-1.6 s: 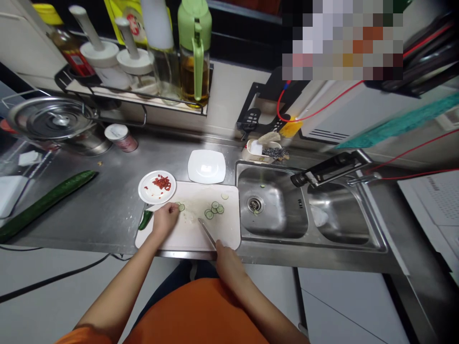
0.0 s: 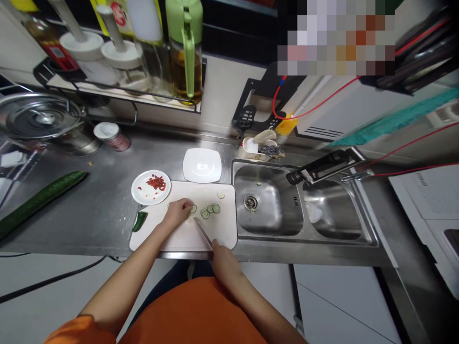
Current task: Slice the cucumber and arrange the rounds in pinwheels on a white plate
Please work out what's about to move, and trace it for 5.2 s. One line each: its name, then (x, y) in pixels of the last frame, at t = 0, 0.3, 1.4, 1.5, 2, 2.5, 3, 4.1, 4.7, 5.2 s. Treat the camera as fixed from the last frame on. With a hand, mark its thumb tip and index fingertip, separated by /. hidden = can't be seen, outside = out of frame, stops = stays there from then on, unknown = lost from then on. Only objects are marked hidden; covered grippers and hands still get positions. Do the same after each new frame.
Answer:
cucumber slice: (193, 208) (190, 214) (191, 213) (191, 213) (191, 214) (190, 214) (172, 206) stops
cucumber slice: (205, 215) (205, 215) (205, 215) (205, 215) (205, 215) (205, 215) (205, 215) (206, 213) (205, 213) (192, 212)
left hand: (190, 207)/(193, 207) (185, 211)/(191, 210) (189, 216)/(190, 211) (189, 216)/(190, 211) (188, 217)/(189, 212) (185, 214)/(186, 216) (168, 206)/(167, 206) (201, 214)/(204, 214) (204, 216)/(205, 215) (187, 210)/(190, 210)
right hand: (223, 257)/(214, 247) (222, 253)/(214, 245) (211, 248)/(206, 238) (211, 248)/(206, 238) (212, 249)/(206, 236) (220, 259)/(211, 250) (220, 258)/(212, 246) (222, 259)/(213, 250) (223, 259)/(214, 246) (223, 255)/(215, 246)

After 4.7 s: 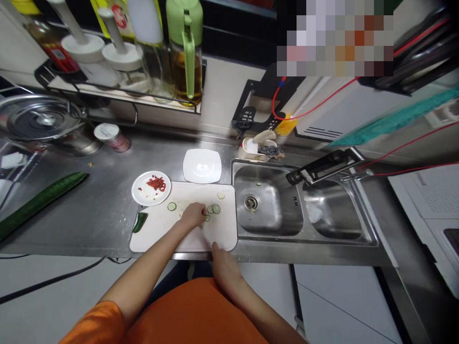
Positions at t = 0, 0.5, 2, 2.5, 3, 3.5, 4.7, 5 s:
kitchen knife: (207, 238) (208, 234) (199, 226) (204, 233) (204, 234) (205, 235) (209, 232) (204, 227)
cucumber slice: (205, 213) (192, 212) (191, 213) (193, 214) (172, 205) hidden (171, 205) (171, 205)
cucumber slice: hidden (204, 213) (204, 213) (204, 213) (204, 213) (204, 213) (191, 209) (191, 209)
left hand: (204, 216)/(205, 216) (187, 210)/(190, 211) (188, 216)/(190, 211) (189, 214)/(190, 215) (170, 206)/(168, 207) (189, 209)/(189, 205) (188, 209)/(189, 209) (189, 213)/(190, 208)
right hand: (223, 259)/(214, 246) (224, 256)/(215, 246) (213, 246)/(206, 235) (219, 255)/(211, 244) (220, 256)/(212, 247) (222, 257)/(213, 246) (225, 254)/(216, 243) (217, 247)/(211, 233)

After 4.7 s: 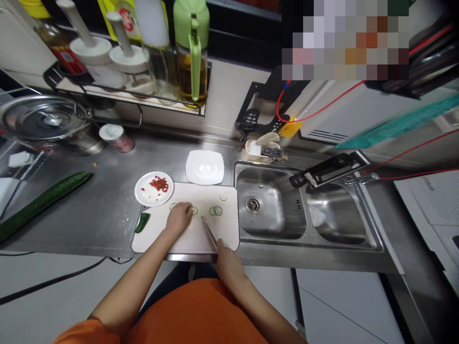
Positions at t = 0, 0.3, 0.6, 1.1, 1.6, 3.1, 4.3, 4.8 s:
kitchen knife: (211, 234) (206, 229) (203, 224) (203, 224) (206, 231) (211, 240) stops
cucumber slice: (194, 210) (194, 210) (194, 210) (194, 210) (194, 210) (174, 207) stops
left hand: (191, 210)/(192, 211) (191, 215)/(192, 209) (191, 214)/(193, 209) (191, 214)/(193, 209) (191, 212)/(193, 208) (214, 210)/(214, 208) (216, 211)/(217, 209) (216, 211)/(217, 211)
right hand: (227, 257)/(218, 245) (219, 249)/(213, 235) (216, 246)/(210, 231) (215, 244)/(209, 230) (221, 253)/(214, 241) (225, 257)/(217, 247) stops

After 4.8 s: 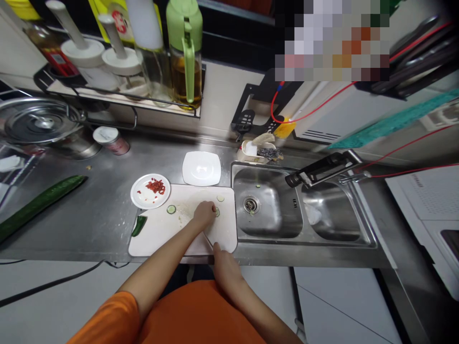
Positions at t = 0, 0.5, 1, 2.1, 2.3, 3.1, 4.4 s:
kitchen knife: (209, 242) (208, 238) (208, 234) (202, 225) (202, 225) (208, 237) (210, 242)
cucumber slice: (214, 209) (200, 210) (194, 212) (194, 212) (194, 212) (191, 211) (171, 208)
left hand: (213, 212)/(215, 212) (196, 210)/(198, 210) (190, 215)/(191, 209) (191, 215)/(193, 210) (191, 215)/(193, 210) (188, 211)/(189, 213) (214, 211)/(213, 209)
right hand: (222, 259)/(214, 248) (224, 260)/(215, 250) (224, 257)/(216, 244) (214, 247)/(208, 234) (214, 247)/(208, 234) (226, 261)/(216, 252) (225, 261)/(216, 249)

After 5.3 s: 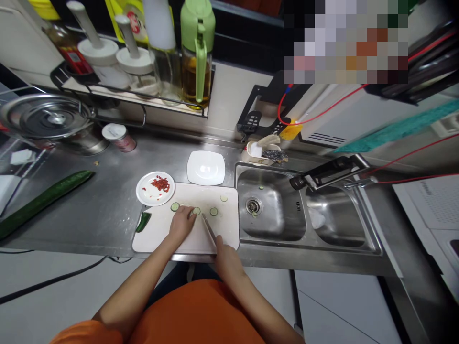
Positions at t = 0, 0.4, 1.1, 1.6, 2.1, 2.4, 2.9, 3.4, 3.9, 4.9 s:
cucumber slice: (196, 211) (196, 211) (196, 211) (191, 209) (175, 206) stops
cucumber slice: (214, 211) (214, 211) (214, 211) (214, 211) (214, 211) (214, 211) (217, 211) (212, 210) (197, 212) (196, 211)
left hand: (194, 213)/(195, 208) (194, 214)/(195, 208) (194, 212)/(194, 210) (189, 209)/(191, 207) (171, 206)/(172, 204) (196, 206)/(197, 202) (212, 211)/(213, 210) (208, 210)/(209, 210) (194, 210)/(194, 210) (193, 215)/(195, 210)
right hand: (223, 255)/(218, 239) (216, 246)/(211, 232) (217, 251)/(212, 236) (226, 259)/(217, 250) (226, 262)/(217, 246) (225, 258)/(216, 250) (225, 259)/(216, 248) (226, 258)/(217, 247) (228, 257)/(221, 245) (218, 246)/(211, 233)

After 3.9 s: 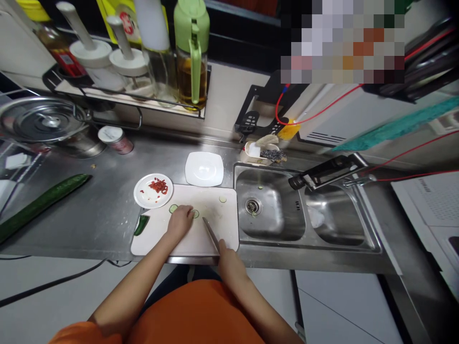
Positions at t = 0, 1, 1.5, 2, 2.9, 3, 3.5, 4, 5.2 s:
kitchen knife: (212, 235) (198, 225) (200, 229) (201, 234) (203, 243) (202, 242) (225, 217) (215, 219) (239, 211)
square white plate: (204, 169) (204, 169) (204, 169) (204, 169) (204, 169) (204, 169) (204, 169) (204, 169) (208, 179)
cucumber slice: (195, 214) (195, 213) (195, 213) (196, 214) (174, 208) stops
left hand: (193, 212)/(193, 212) (192, 217)/(194, 211) (192, 217)/(194, 211) (192, 213)/(195, 213) (168, 209)/(169, 207) (168, 209)/(170, 208) (179, 224)/(181, 216) (179, 224)/(183, 217) (191, 191)/(187, 190)
right hand: (228, 258)/(220, 246) (217, 248)/(211, 234) (217, 250)/(211, 236) unknown

